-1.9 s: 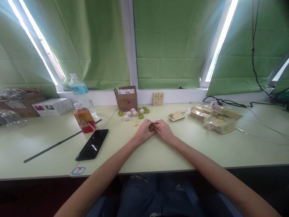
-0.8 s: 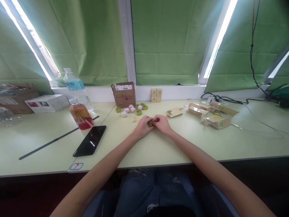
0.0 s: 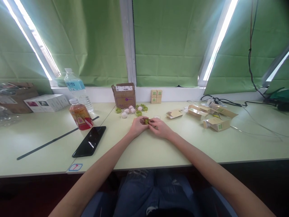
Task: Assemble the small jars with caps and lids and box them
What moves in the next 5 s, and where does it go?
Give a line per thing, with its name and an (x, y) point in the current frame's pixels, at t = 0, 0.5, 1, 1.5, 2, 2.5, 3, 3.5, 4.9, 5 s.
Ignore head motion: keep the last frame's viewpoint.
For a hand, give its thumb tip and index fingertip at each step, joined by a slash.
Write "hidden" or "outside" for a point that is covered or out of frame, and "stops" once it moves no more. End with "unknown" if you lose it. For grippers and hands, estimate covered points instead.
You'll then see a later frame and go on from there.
green plastic jar base: (146, 121) (147, 121) (151, 118) (150, 120) (150, 120) (151, 118) (151, 119) (150, 120) (150, 120) (148, 120)
left hand: (150, 126)/(149, 119) (150, 126)/(149, 119) (152, 123)/(150, 118) (149, 124)/(150, 126) (149, 123)/(149, 126) (150, 123)/(149, 125) (151, 122)/(151, 124) (150, 122)/(150, 124) (146, 120)/(145, 116) (151, 123)/(150, 117)
right hand: (150, 126)/(147, 127) (150, 126)/(146, 126) (152, 122)/(150, 122) (150, 124)/(151, 124) (151, 123)/(151, 124) (152, 121)/(153, 122) (152, 123)/(152, 123) (152, 124)/(150, 124) (153, 125)/(149, 123) (153, 126)/(147, 123)

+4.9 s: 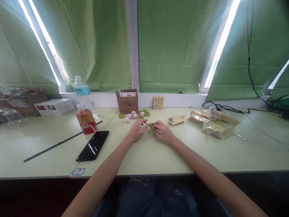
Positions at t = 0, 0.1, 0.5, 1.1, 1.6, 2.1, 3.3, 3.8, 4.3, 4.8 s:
green plastic jar base: (152, 126) (150, 126) (147, 126) (145, 125) (147, 126) (146, 125) (146, 127) (145, 127) (144, 127) (146, 126)
pale pink dome cap: (160, 129) (160, 129) (160, 129) (155, 125) (148, 124) (152, 123) (139, 117) (137, 119) (138, 119) (142, 119)
left hand: (148, 125)/(148, 121) (153, 128)/(152, 122) (150, 129)/(149, 121) (150, 126)/(149, 122) (152, 127)/(151, 126) (152, 127)/(150, 124) (143, 119)/(140, 113) (139, 120)/(138, 117) (142, 117)/(138, 116) (143, 118)/(140, 117)
right hand: (156, 131)/(151, 129) (156, 132)/(150, 128) (159, 125)/(159, 119) (155, 128)/(154, 119) (156, 127)/(148, 122) (156, 127)/(151, 120) (158, 127)/(157, 120) (149, 130)/(146, 125) (143, 129)/(146, 120) (144, 129)/(144, 119)

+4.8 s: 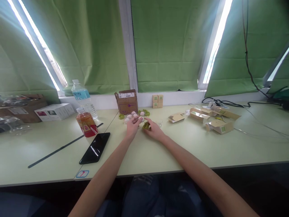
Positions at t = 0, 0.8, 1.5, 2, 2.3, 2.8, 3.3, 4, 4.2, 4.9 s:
green plastic jar base: (146, 125) (151, 124) (150, 125) (151, 126) (151, 125) (151, 123) (152, 123) (151, 125) stops
pale pink dome cap: (141, 119) (147, 123) (149, 124) (149, 125) (148, 124) (141, 119) (148, 123) stops
left hand: (143, 118)/(140, 117) (149, 122)/(146, 121) (150, 124)/(150, 125) (151, 125)/(150, 126) (151, 126)/(146, 125) (144, 118)/(141, 118) (150, 123)/(147, 121) (150, 125)/(147, 124) stops
right hand: (145, 129)/(144, 118) (150, 127)/(148, 115) (152, 129)/(146, 119) (152, 129)/(146, 118) (152, 129)/(145, 118) (152, 127)/(150, 115) (152, 127)/(148, 115) (151, 129)/(146, 117) stops

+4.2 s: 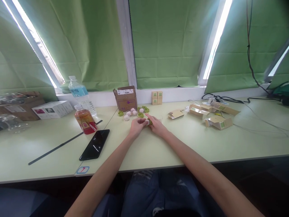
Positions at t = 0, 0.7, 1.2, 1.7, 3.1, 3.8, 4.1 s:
left hand: (149, 122)/(147, 120) (149, 122)/(146, 121) (149, 117)/(150, 118) (147, 116)/(149, 117) (148, 117)/(148, 117) (148, 119)/(148, 116) (152, 124)/(149, 115)
right hand: (151, 125)/(145, 114) (150, 126)/(145, 116) (147, 124)/(145, 117) (146, 121)/(149, 125) (149, 122)/(151, 122) (149, 121)/(148, 119) (149, 121)/(149, 118)

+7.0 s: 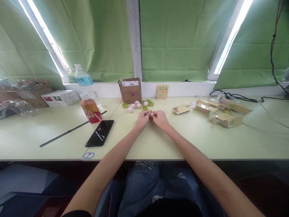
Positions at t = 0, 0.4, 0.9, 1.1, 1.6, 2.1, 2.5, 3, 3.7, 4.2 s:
left hand: (152, 111)/(153, 111) (153, 114)/(155, 111) (150, 112)/(152, 111) (150, 112)/(152, 111) (153, 109)/(152, 110) (155, 113)/(152, 111) (154, 114)/(153, 115) (154, 115)/(154, 115) (151, 117)/(152, 121) (151, 117)/(152, 119)
right hand: (151, 116)/(153, 120) (150, 116)/(155, 120) (150, 115)/(152, 113) (150, 115)/(153, 114) (151, 112)/(155, 114) (151, 116)/(150, 110) (153, 118)/(151, 115) (151, 118)/(151, 115) (153, 118)/(150, 118) (152, 118)/(151, 119)

